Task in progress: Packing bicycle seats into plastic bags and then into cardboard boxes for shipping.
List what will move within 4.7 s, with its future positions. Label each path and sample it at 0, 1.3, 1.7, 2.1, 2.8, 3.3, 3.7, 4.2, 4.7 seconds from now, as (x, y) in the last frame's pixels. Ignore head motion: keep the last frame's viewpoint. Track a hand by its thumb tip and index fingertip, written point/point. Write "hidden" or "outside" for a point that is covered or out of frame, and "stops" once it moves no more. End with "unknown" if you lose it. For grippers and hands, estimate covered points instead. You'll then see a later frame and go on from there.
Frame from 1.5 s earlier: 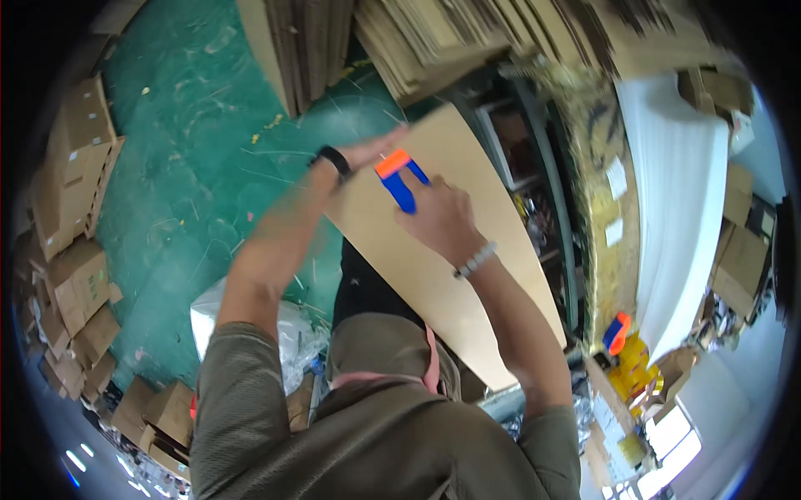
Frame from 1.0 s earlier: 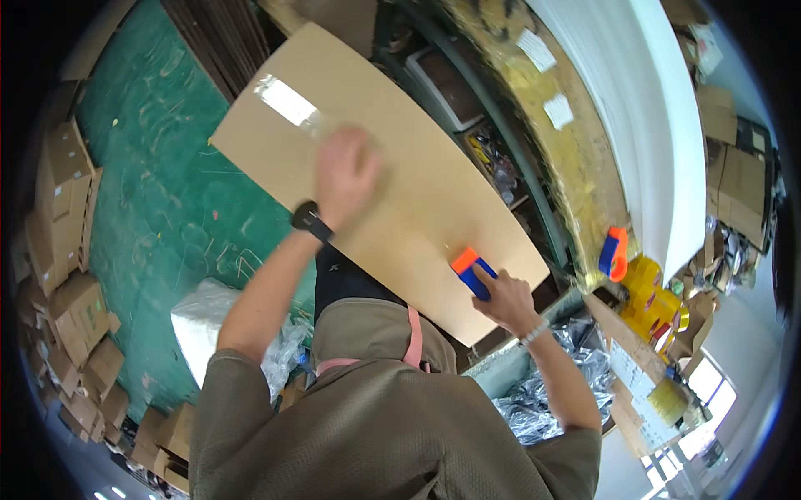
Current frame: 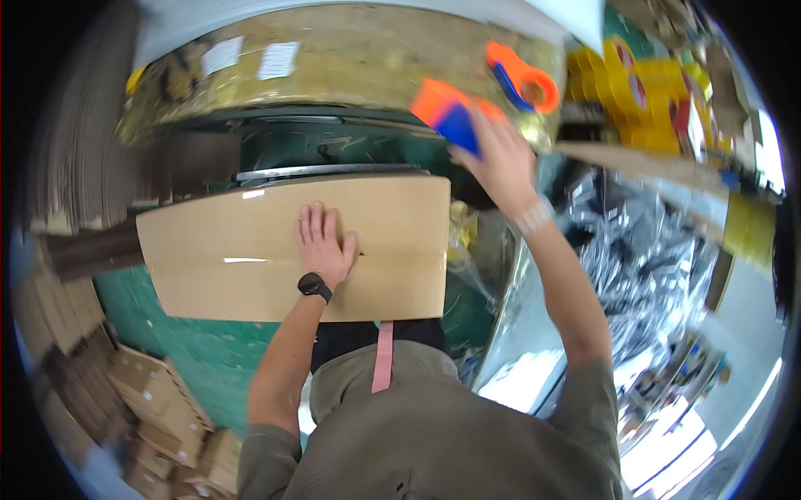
long sealed cardboard box: (298, 250) (297, 232) (302, 212) (322, 244) (289, 278) (297, 289) (276, 280) stops
orange and blue tape dispenser: (453, 115) (438, 85) stops
small white label: (278, 60) (278, 60) (278, 60) (278, 60) (278, 60) (291, 57) (169, 255) (177, 356) (177, 366)
left hand: (349, 237)/(331, 212) (165, 257)/(153, 257) (159, 269)/(176, 267) (174, 299)/(187, 300) (174, 308)/(175, 305) (172, 311)/(173, 311) (186, 299)/(182, 282) (184, 352)/(191, 344) (193, 374)/(183, 368)
right hand: (457, 152)/(467, 111) (467, 213)/(478, 220) (470, 223)/(477, 217) (475, 229)/(474, 230) (284, 182)/(299, 171) (294, 69)/(309, 57) (196, 260)/(187, 244) (198, 353)/(200, 349) (204, 362)/(206, 360)

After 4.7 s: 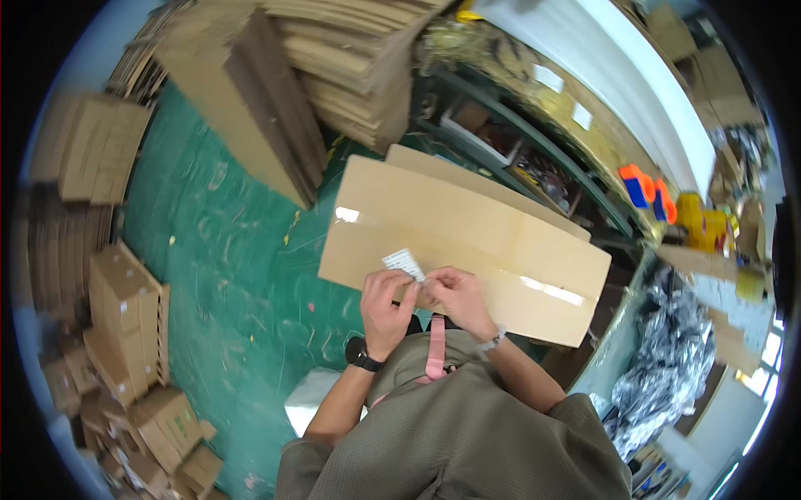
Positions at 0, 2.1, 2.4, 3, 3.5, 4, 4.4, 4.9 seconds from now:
long sealed cardboard box: (461, 250) (461, 250) (461, 250) (461, 250) (461, 250) (456, 251) (459, 259) (392, 255)
small white label: (403, 265) (510, 247) (403, 242) (333, 261) hidden hidden hidden hidden
left hand: (409, 286)/(398, 274) (481, 252)/(479, 248) (383, 251)/(377, 244) (332, 260)/(326, 254) (339, 249)/(337, 246) (341, 250)/(343, 263) (345, 238)/(334, 244) (282, 259)/(291, 277)
right hand: (427, 281)/(422, 280) (594, 283)/(590, 281) (477, 255)/(476, 249) (458, 247)/(467, 248) (460, 245)/(468, 246) (575, 247)/(586, 254) (546, 244)/(545, 260) (498, 211)/(515, 231)

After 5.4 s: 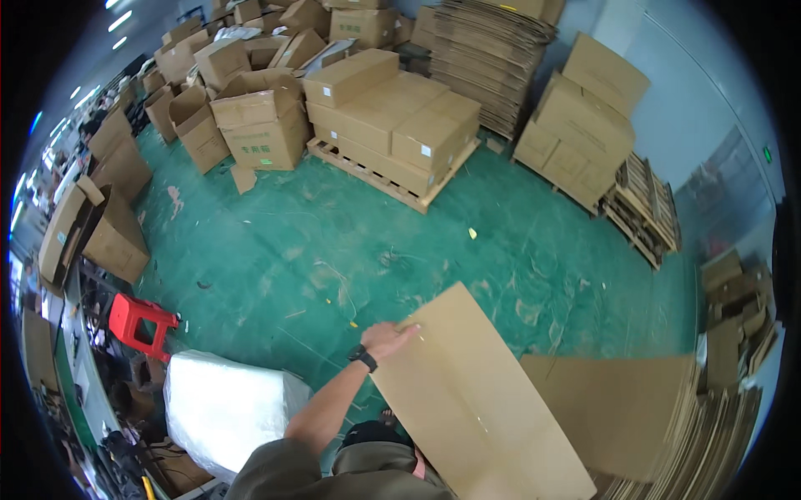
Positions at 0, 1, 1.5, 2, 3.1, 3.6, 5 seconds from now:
long sealed cardboard box: (476, 406) (404, 154) (420, 106) (430, 105) (440, 96) (444, 83) (437, 82)
left hand: (418, 329)/(394, 335) (307, 161)/(303, 186) (384, 157)/(387, 172) (427, 125)/(417, 135) (423, 92)/(429, 98) (432, 79)/(422, 87) (445, 109)/(444, 114)
right hand: (594, 483)/(574, 495) (496, 116)/(509, 136) (432, 59)/(438, 66) (480, 129)/(487, 139) (502, 103)/(506, 110) (492, 88)/(495, 94) (495, 128)/(497, 137)

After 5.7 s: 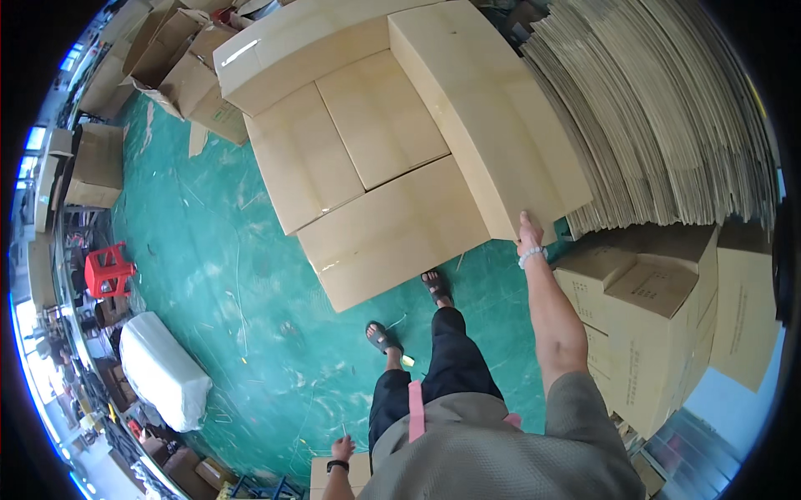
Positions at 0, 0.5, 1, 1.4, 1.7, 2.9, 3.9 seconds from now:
long sealed cardboard box: (494, 119) (460, 125) hidden hidden hidden hidden hidden
left hand: (347, 433)/(349, 436) (371, 428)/(378, 428) (344, 465)/(353, 460) outside outside outside outside
right hand: (523, 208)/(530, 218) (386, 238)/(384, 244) (272, 376)/(287, 375) (234, 415)/(235, 411) (234, 499)/(234, 493) outside outside

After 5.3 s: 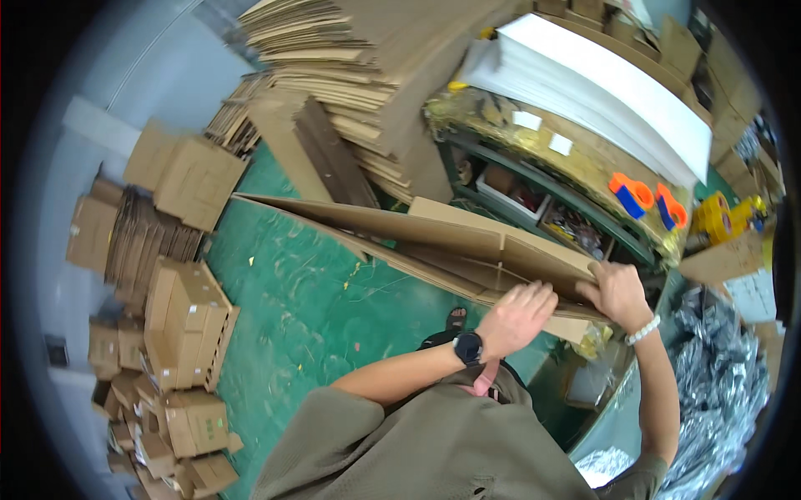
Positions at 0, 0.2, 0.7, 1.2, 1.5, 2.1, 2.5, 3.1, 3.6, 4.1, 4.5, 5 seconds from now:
orange and blue tape dispenser: (631, 195) (631, 195) (631, 195) (631, 195) (631, 195) (631, 195) (631, 195) (631, 195) (628, 190) (607, 190) (538, 194) (484, 283)
long folding cardboard carton: (432, 256) (442, 259) (485, 235) (462, 216) (462, 223) (473, 212) (460, 205) (470, 234) (497, 228) (479, 222) (456, 225) (461, 231)
left hand: (543, 320)/(553, 294) (532, 332)/(537, 320) (374, 212)/(357, 189) (318, 210)/(327, 192) (354, 231)/(363, 210) (376, 213)/(371, 217) (401, 210)/(397, 197) (409, 235)/(406, 221) (449, 227)/(453, 198) (463, 225)/(464, 201) (469, 230)/(473, 207) (469, 226)/(473, 203)
right hand: (581, 285)/(599, 286) (592, 268)/(609, 278) (651, 291)/(651, 282) (633, 295)/(639, 275) (564, 291)/(586, 273) (577, 271)/(587, 271) (577, 201)/(585, 171) (509, 262)/(525, 229) (604, 193)/(616, 183) (593, 175)/(603, 164) (515, 164)/(523, 169) (461, 269)/(490, 258)

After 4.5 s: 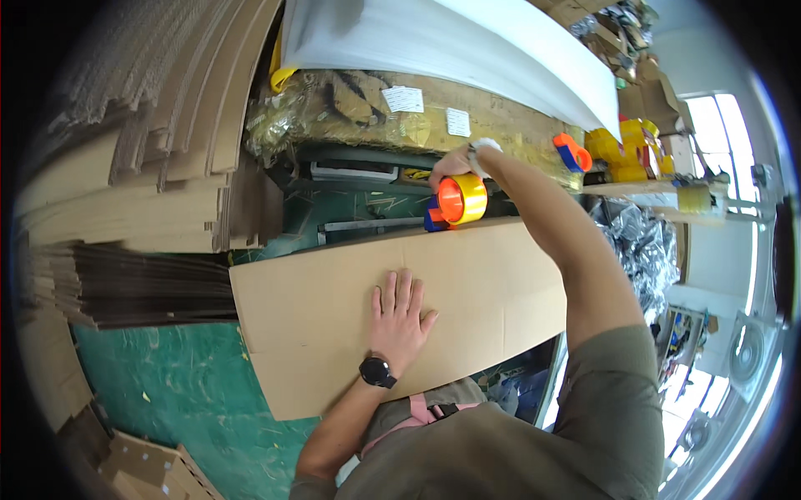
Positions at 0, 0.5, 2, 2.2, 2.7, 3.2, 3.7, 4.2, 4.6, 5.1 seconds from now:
orange and blue tape dispenser: (453, 203) (477, 351) (434, 310) (434, 319) (411, 313) (564, 172) (573, 216) (595, 218) (563, 231) (518, 254)
long folding cardboard carton: (400, 306) (411, 310) (405, 331) (403, 338) (403, 338) (386, 270) (460, 277) (493, 298) (445, 321) (410, 310)
left hand: (434, 315)/(419, 283) (428, 308)/(413, 277) (303, 383)/(272, 386) (317, 383)/(289, 377) (342, 355)/(353, 349) (254, 311)/(249, 313) (285, 387)/(271, 374) (255, 422)/(247, 406) (272, 425)/(263, 419) (303, 420)/(274, 424)
right hand: (432, 190)/(442, 192) (475, 373)/(486, 340) (466, 359)/(434, 323) (464, 367)/(433, 352) (430, 359)/(394, 358) (580, 198)/(569, 193) (601, 232)/(591, 223) (624, 237)/(615, 231) (594, 254)/(587, 250) (556, 313)/(552, 269)

